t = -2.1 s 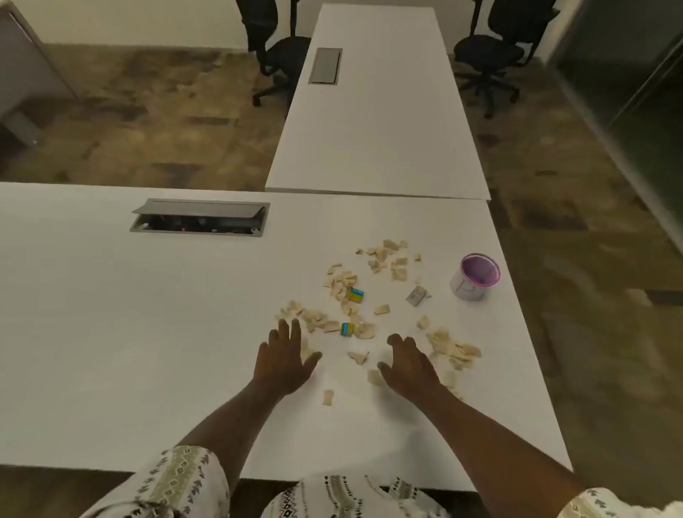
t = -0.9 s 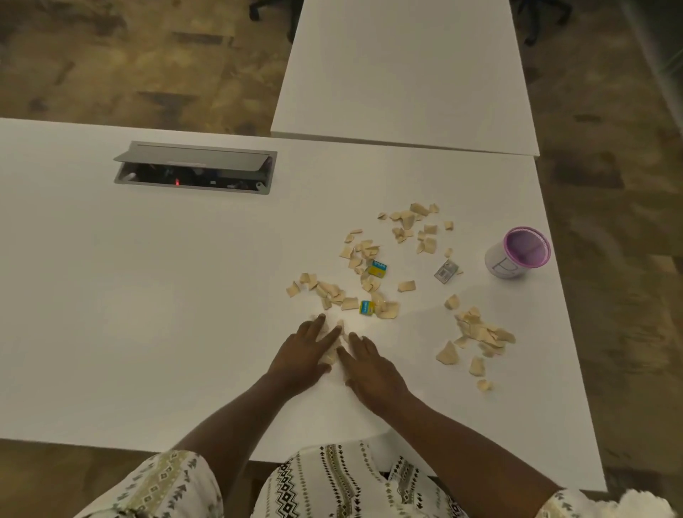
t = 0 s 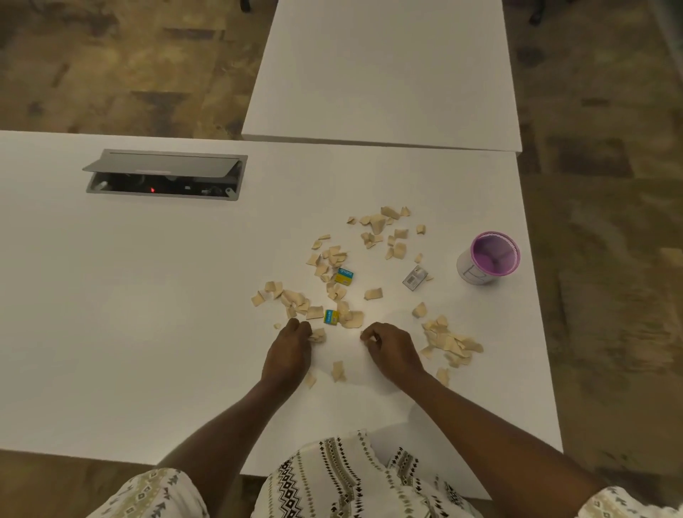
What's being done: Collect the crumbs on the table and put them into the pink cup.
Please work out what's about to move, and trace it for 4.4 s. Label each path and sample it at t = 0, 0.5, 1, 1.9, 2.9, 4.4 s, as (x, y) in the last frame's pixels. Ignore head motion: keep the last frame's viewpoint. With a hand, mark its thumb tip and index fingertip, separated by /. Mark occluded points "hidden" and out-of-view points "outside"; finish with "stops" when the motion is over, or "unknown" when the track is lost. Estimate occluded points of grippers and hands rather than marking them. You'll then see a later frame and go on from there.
beige crumbs: (339, 335) (395, 301) (495, 251) (459, 345) (443, 336) (499, 254)
left hand: (304, 340)/(309, 339) (360, 300)/(367, 300) (476, 247)/(482, 248) (470, 281)/(469, 256) (425, 338)/(433, 330) (491, 240)/(490, 236)
right hand: (376, 340)/(364, 340) (434, 307)/(427, 303) (508, 249)/(496, 249) (505, 279)/(500, 277) (457, 380)/(448, 358) (505, 244)/(502, 247)

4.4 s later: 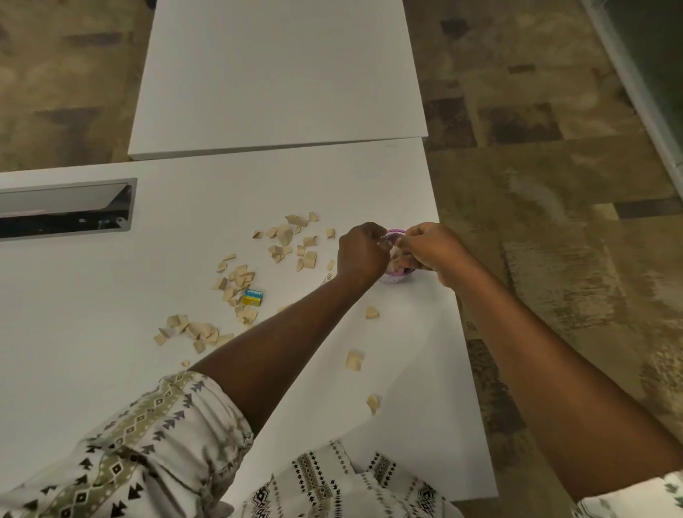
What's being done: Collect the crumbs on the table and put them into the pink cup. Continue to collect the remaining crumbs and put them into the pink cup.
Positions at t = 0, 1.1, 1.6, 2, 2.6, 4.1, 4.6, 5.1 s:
beige crumbs: (397, 254) (244, 332) (212, 341) (225, 332) (229, 330) (394, 249) (380, 258) (277, 340)
left hand: (384, 241)/(385, 236) (246, 414)/(198, 404) (207, 361)/(181, 332) (223, 351)/(205, 313) (203, 347)/(212, 340) (388, 240)/(386, 234) (356, 249)/(359, 253) (236, 361)/(210, 347)
right hand: (401, 243)/(401, 245) (339, 356)/(350, 343) (317, 334)/(334, 301) (255, 348)/(238, 309) (264, 333)/(263, 334) (403, 246)/(398, 239) (391, 252)/(388, 247) (327, 349)/(335, 333)

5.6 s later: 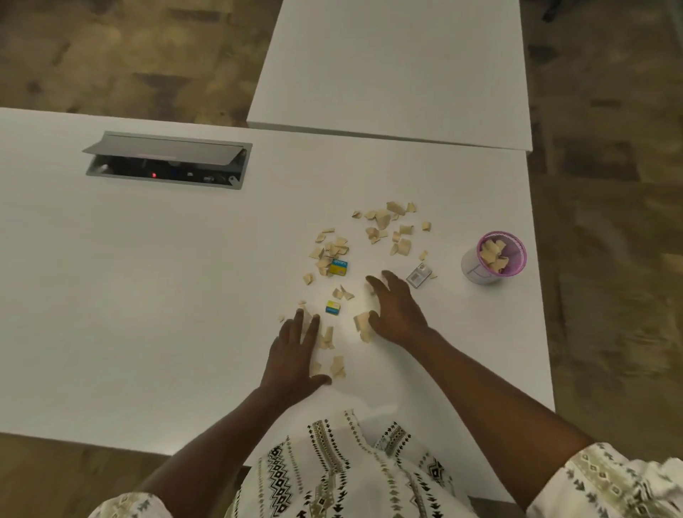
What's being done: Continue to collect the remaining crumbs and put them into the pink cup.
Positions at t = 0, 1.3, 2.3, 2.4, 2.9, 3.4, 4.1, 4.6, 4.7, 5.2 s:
beige crumbs: (344, 333) (331, 330) (497, 253) (509, 253) (516, 249) (398, 224) (368, 302) (330, 252) (330, 252) (365, 306)
left hand: (332, 379)/(315, 314) (312, 337)/(316, 334) (470, 252)/(480, 245) (484, 247)/(494, 239) (490, 241)/(502, 230) (414, 283)/(425, 272) (299, 334)/(279, 303) (314, 330)/(314, 299) (313, 327)/(313, 302) (311, 302)/(318, 303)
right hand: (373, 312)/(373, 277) (360, 342)/(350, 338) (506, 246)/(507, 243) (519, 244)/(517, 240) (536, 235)/(524, 237) (470, 274)/(481, 253) (372, 323)/(377, 291) (354, 304)/(335, 289) (357, 306)/(345, 297) (370, 308)/(363, 307)

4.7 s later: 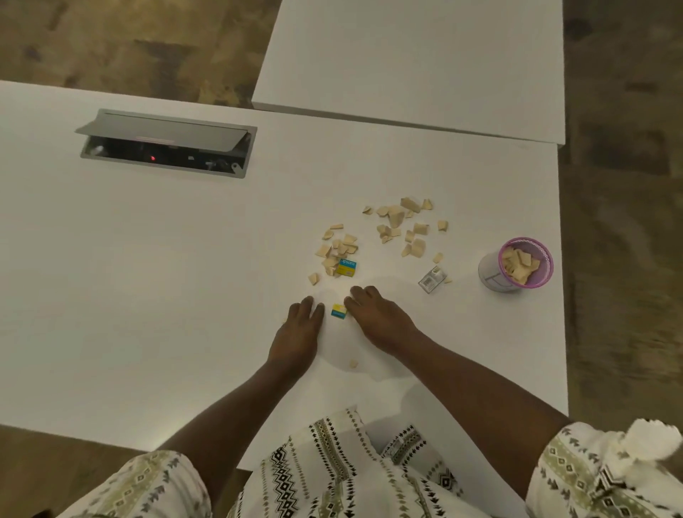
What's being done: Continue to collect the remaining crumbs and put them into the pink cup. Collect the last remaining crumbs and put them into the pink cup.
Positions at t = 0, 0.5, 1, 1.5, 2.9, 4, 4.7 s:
small blue and yellow box: (338, 311) (338, 311) (338, 311) (338, 311) hidden (341, 312) (341, 270)
beige crumbs: (337, 251) (373, 311) (338, 252) (338, 252) (523, 266) (338, 250) (335, 245)
left hand: (317, 331)/(319, 304) (316, 305)/(324, 306) (310, 325)/(318, 297) (312, 362)/(323, 346) (508, 252)/(528, 246) (290, 320)/(292, 321) (328, 261)/(330, 251)
right hand: (364, 311)/(353, 300) (378, 314)/(371, 313) (371, 354)/(358, 324) (366, 374)/(354, 376) (552, 264)/(545, 250) (355, 312)/(348, 309) (345, 264)/(335, 245)

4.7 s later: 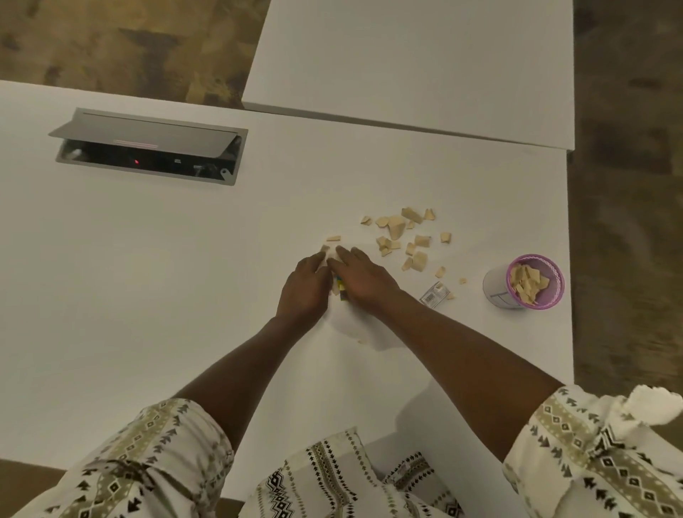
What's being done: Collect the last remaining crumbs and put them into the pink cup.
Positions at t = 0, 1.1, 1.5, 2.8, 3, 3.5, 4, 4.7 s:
small blue and yellow box: (338, 284) (387, 274) (387, 274) (388, 267) hidden hidden hidden hidden
larger blue and yellow box: (344, 293) (414, 295) (547, 281) (535, 268) (535, 268) (535, 268) (535, 268) hidden
beige crumbs: (332, 260) (393, 291) (528, 282) (344, 288) (341, 289) (353, 299) (390, 296) (532, 278)
left hand: (325, 277)/(327, 265) (367, 277)/(374, 279) (503, 275)/(516, 276) (337, 309)/(327, 267) (342, 298)/(331, 269) (346, 298)/(345, 300) (358, 293)/(362, 296) (523, 266)/(532, 268)
right hand: (342, 279)/(331, 258) (417, 291)/(420, 279) (548, 284)/(560, 274) (361, 311)/(358, 266) (356, 299)/(350, 268) (367, 305)/(363, 299) (417, 292)/(419, 294) (545, 289)/(549, 280)

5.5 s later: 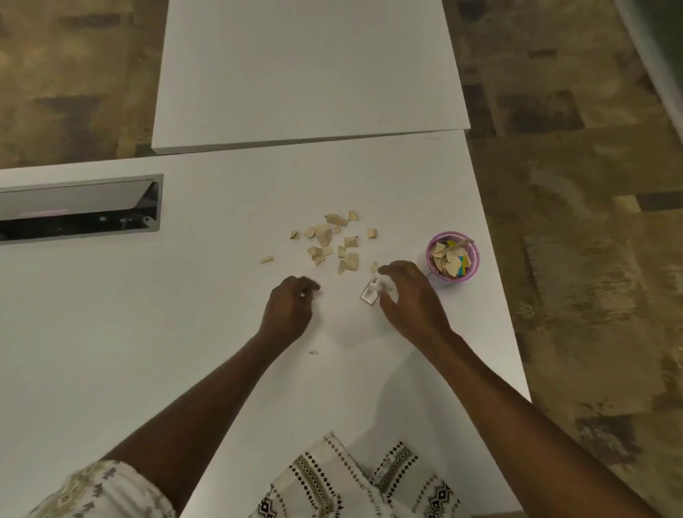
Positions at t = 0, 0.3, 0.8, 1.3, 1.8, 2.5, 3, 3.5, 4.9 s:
small white printed box: (371, 290) (371, 285) (346, 274) (349, 280) (349, 280) (349, 280) (349, 280) (349, 280) hidden
beige crumbs: (335, 239) (335, 239) (335, 239) (325, 241) (337, 255) (440, 250) (456, 254) (450, 253) (450, 253)
left hand: (307, 293)/(316, 290) (314, 353)/(313, 343) (301, 326)/(302, 318) (296, 273)/(288, 253) (287, 301)/(292, 299) (379, 251)/(392, 249) (431, 245)/(451, 242) (392, 275)/(398, 271) (318, 281)/(308, 232)
right hand: (384, 293)/(383, 269) (366, 302)/(365, 286) (342, 283)/(340, 252) (316, 259)/(312, 219) (336, 264)/(325, 264) (436, 245)/(437, 240) (457, 261)/(455, 240) (420, 283)/(437, 255) (333, 273)/(334, 239)

